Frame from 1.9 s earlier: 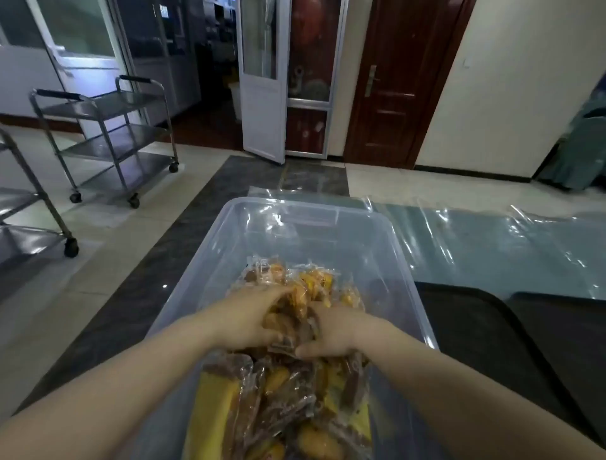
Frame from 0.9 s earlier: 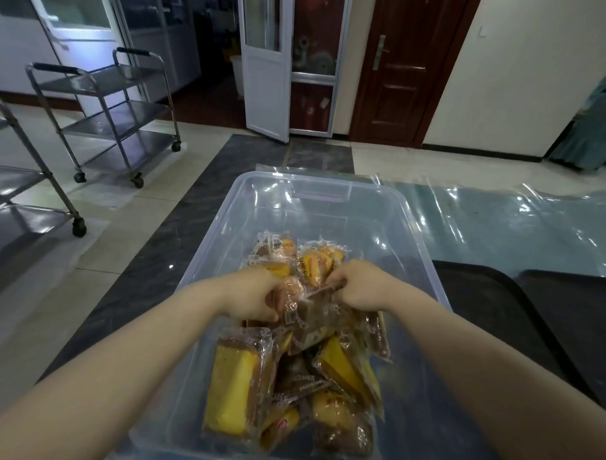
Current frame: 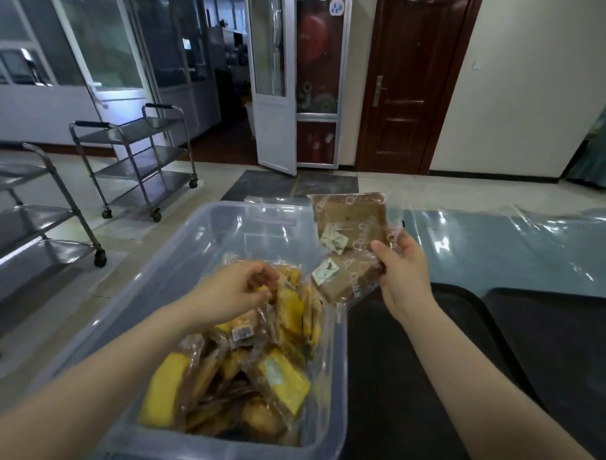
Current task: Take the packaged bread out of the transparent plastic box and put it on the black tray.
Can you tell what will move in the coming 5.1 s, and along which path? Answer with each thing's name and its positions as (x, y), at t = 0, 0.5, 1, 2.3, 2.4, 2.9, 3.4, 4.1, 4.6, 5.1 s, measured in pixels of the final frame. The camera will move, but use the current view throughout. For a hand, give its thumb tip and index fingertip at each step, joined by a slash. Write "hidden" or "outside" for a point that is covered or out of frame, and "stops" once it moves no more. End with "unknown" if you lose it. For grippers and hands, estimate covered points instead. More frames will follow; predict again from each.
pair of brown bread packets: (350, 245) (412, 315) (409, 369) stops
pair of yellow cake packets: hidden hidden hidden (231, 269) (230, 269) (183, 227) (187, 237) (228, 220) (426, 262) (577, 384)
pair of yellow cake packets: hidden hidden hidden hidden hidden hidden (221, 293) (285, 243) (516, 280) outside
left hand: (273, 293)/(281, 279) (282, 363)/(278, 320) (257, 349)/(274, 320) (204, 277)/(207, 260) (211, 264)/(204, 260) (144, 240)/(152, 225) (148, 247)/(158, 234) (199, 226)/(198, 209) (457, 260)/(429, 224) outside/(605, 357)
right hand: (372, 242)/(375, 226) (430, 305)/(428, 291) (404, 339)/(406, 307) (275, 297)/(273, 266) (275, 275)/(271, 245) (210, 287)/(223, 266) (209, 335)/(216, 324) (288, 240)/(289, 229) (521, 265)/(530, 247) outside

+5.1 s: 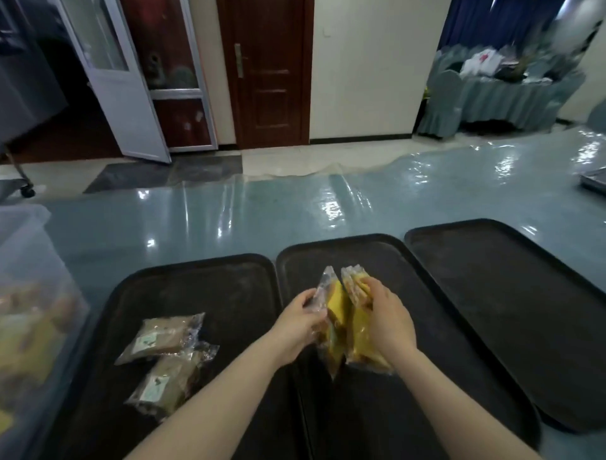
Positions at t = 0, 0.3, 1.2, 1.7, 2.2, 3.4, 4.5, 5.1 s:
pair of yellow cake packets: (331, 318) (317, 341) (313, 337) stops
pair of yellow cake packets: (362, 321) (381, 350) hidden hidden hidden hidden (373, 362) (373, 362)
bunch of yellow cake packets: hidden hidden hidden hidden hidden outside (218, 258) (347, 273)
left hand: (329, 314)/(319, 293) (317, 320)/(300, 283) outside outside outside outside (119, 258)/(122, 221) (336, 291)/(344, 258)
right hand: (365, 304)/(363, 274) (347, 323)/(346, 293) outside outside outside/(25, 298) outside (214, 250)/(206, 213) (367, 280)/(356, 247)

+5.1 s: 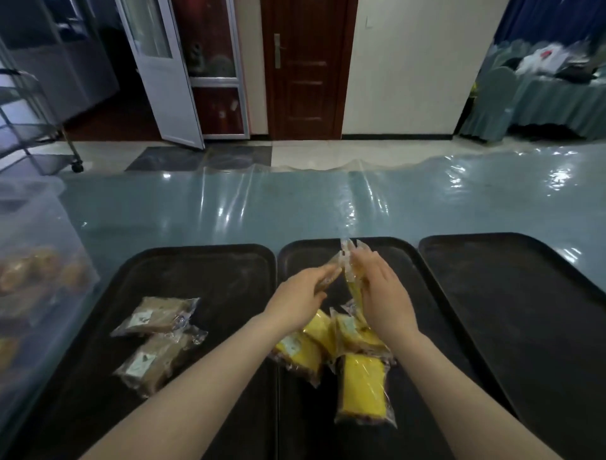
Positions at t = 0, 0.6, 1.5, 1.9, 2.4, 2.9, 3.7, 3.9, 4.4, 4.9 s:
bunch of yellow cake packets: (348, 275) (347, 294) stops
left hand: (324, 293)/(337, 260) (290, 289)/(287, 248) outside outside outside outside outside outside outside outside
right hand: (360, 286)/(351, 249) (299, 272)/(302, 244) outside outside outside outside outside outside/(0, 271) outside/(4, 294) outside

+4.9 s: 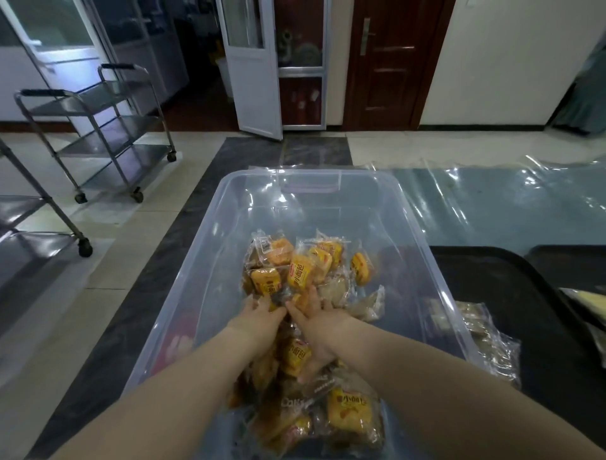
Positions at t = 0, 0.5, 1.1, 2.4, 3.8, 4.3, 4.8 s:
bunch of small wrapped buns: hidden hidden (274, 280) (347, 239) outside outside outside
pair of small wrapped buns: hidden hidden (312, 270) (414, 234) outside outside outside
single yellow cake packet: hidden hidden hidden (339, 324) outside outside outside
left hand: (267, 329)/(286, 300) (262, 353)/(286, 296) (274, 290)/(282, 281) (355, 262)/(352, 230) outside outside outside
right hand: (302, 378)/(287, 298) (329, 324)/(298, 300) (333, 292)/(312, 253) (395, 290)/(439, 197) outside outside outside

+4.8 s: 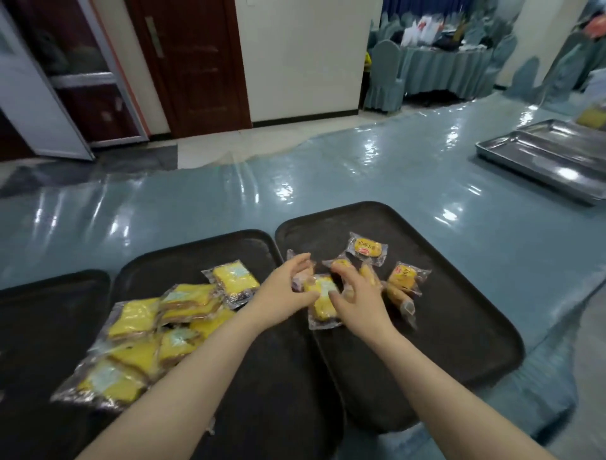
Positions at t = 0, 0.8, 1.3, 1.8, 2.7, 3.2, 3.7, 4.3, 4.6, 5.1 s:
single yellow cake packet: (324, 302) (324, 302) (324, 302) (315, 296) (240, 373) (244, 368) (244, 368) hidden hidden hidden
left hand: (319, 293)/(309, 252) outside (112, 411)/(117, 378) (202, 362)/(205, 342) (175, 362)/(175, 344) outside unknown
right hand: (330, 291)/(328, 264) outside (278, 367)/(279, 350) (310, 319)/(311, 302) (247, 337)/(243, 320) outside unknown

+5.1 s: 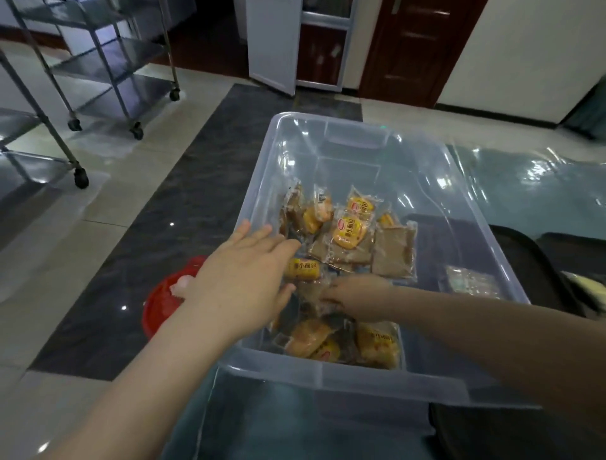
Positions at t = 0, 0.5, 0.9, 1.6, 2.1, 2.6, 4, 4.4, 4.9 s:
bunch of brown bread packets: (317, 299) (347, 235) (382, 225) (385, 221) (387, 221) (403, 193) hidden outside hidden
bunch of small wrapped buns: (311, 340) (311, 340) (311, 340) (310, 332) (299, 283) (329, 237) outside outside outside
left hand: (301, 279)/(308, 229) (324, 275)/(313, 256) (318, 279)/(323, 264) (333, 357)/(332, 286) (310, 291)/(311, 279) (343, 220)/(337, 215) outside outside outside
right hand: (339, 304)/(320, 293) (355, 218)/(365, 222) (394, 247)/(383, 231) (384, 260)/(371, 234) (396, 261)/(373, 228) (411, 210)/(388, 187) outside outside outside

